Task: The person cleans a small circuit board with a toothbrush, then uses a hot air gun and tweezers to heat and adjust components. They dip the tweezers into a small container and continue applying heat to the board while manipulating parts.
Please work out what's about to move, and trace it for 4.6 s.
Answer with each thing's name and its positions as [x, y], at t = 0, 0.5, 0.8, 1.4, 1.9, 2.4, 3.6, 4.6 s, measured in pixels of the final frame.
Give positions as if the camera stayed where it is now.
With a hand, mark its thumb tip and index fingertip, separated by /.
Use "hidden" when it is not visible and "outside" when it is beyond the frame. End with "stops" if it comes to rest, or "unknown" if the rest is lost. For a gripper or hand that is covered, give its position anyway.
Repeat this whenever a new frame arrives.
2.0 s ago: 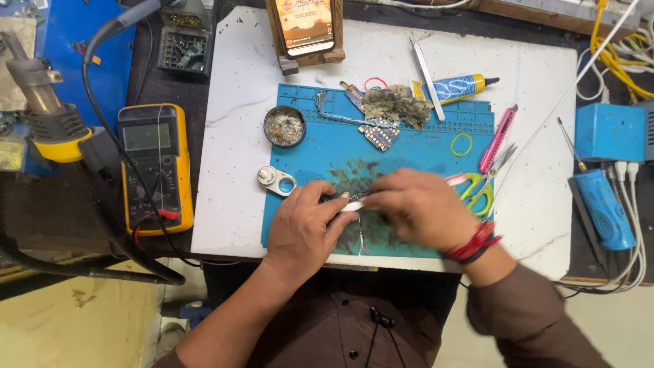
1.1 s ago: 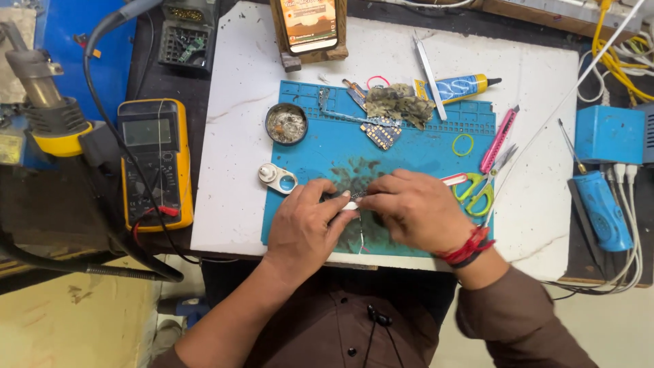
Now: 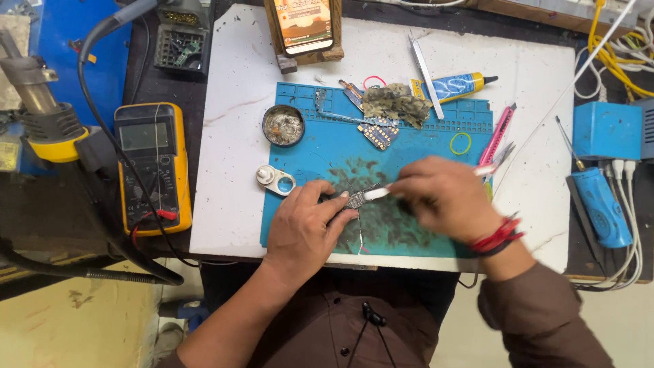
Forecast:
red and white toothbrush: [430, 182] [415, 182] [423, 177] [429, 178] [407, 195] [474, 165] [482, 163] [482, 163]
black and yellow hot air gun: [60, 147] [60, 147] [60, 147] [60, 147] [60, 147] [60, 147] [61, 134] [347, 217]
metal tweezers: [428, 79] [428, 79] [428, 79] [428, 79] [428, 79] [428, 79] [457, 256] hidden
left hand: [353, 216]/[344, 197] [355, 216]/[345, 196] [353, 215]/[344, 195] [354, 215]/[343, 196] [352, 215]/[343, 196] [355, 219]/[342, 195] [66, 204]/[28, 177] [282, 289]/[268, 249]
right hand: [406, 196]/[383, 192] [403, 202]/[378, 195] [402, 200]/[381, 190] [406, 202]/[384, 193] [398, 208]/[378, 199] [460, 163]/[447, 154] [437, 215]/[443, 215] [327, 276]/[325, 278]

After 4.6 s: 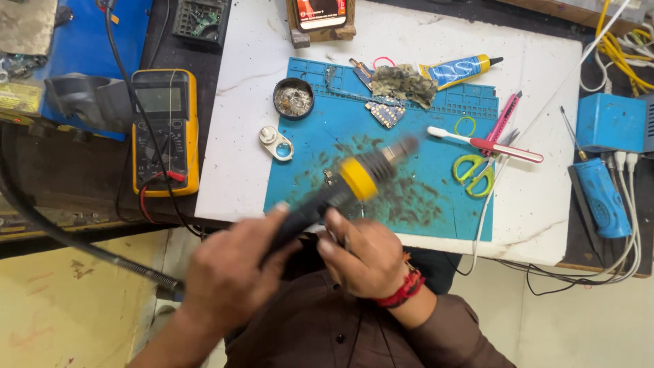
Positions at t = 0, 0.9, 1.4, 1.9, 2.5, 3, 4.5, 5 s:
small narrow circuit board: [332, 177] [332, 177] [332, 177] [332, 177] [332, 177] [358, 160] [348, 167] [348, 167]
black and yellow hot air gun: [354, 181] [310, 118] [332, 125] [322, 146] [334, 136] [332, 120] [326, 123] [326, 123]
metal tweezers: hidden [432, 211] [411, 207] [413, 208] [419, 203] [396, 165] [410, 189] [407, 191]
left hand: [287, 248]/[277, 208] [241, 86]/[233, 92] [338, 93]/[322, 100] [289, 109]/[282, 126] [313, 89]/[303, 113] [311, 71]/[302, 88] stops
right hand: [331, 238]/[330, 235] [413, 198]/[428, 169] [398, 196]/[415, 185] [393, 199]/[403, 189] [396, 185]/[401, 169] [374, 174]/[384, 149] [389, 187]/[394, 172] [388, 187]/[392, 173]

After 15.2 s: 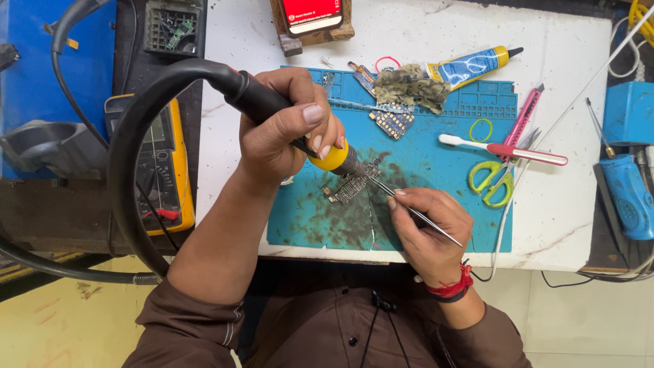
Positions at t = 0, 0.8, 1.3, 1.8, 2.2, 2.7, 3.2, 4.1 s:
metal tweezers: [415, 212] [415, 212] [415, 212] [416, 211] [415, 212] [414, 212] [414, 212] [431, 213]
right hand: [393, 203]/[399, 195] [394, 203]/[400, 195] [394, 203]/[400, 194] [397, 202]/[403, 194] [395, 202]/[401, 194] [394, 203]/[400, 194] [394, 203]/[400, 195] [411, 199]/[417, 192]

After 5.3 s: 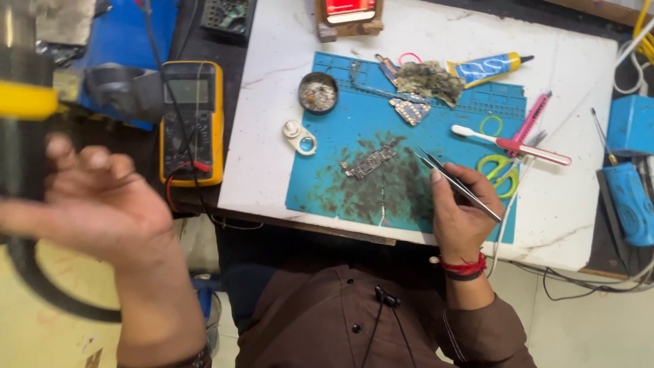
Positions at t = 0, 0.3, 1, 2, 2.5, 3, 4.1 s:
black and yellow hot air gun: [22, 104] [90, 55] [124, 76] stops
metal tweezers: [459, 186] [455, 189] [452, 182] [430, 187] [416, 181] stops
small round metal tin: [318, 93] [318, 93] [318, 93] [364, 145] stops
left hand: outside/[62, 161] [50, 127]/[98, 104] [316, 146]/[291, 118] [376, 164]/[350, 117] [375, 167]/[353, 121] stops
right hand: [438, 174]/[449, 167] [437, 175]/[448, 167] [432, 177]/[444, 168] [415, 178]/[426, 170] [398, 174]/[405, 167] stops

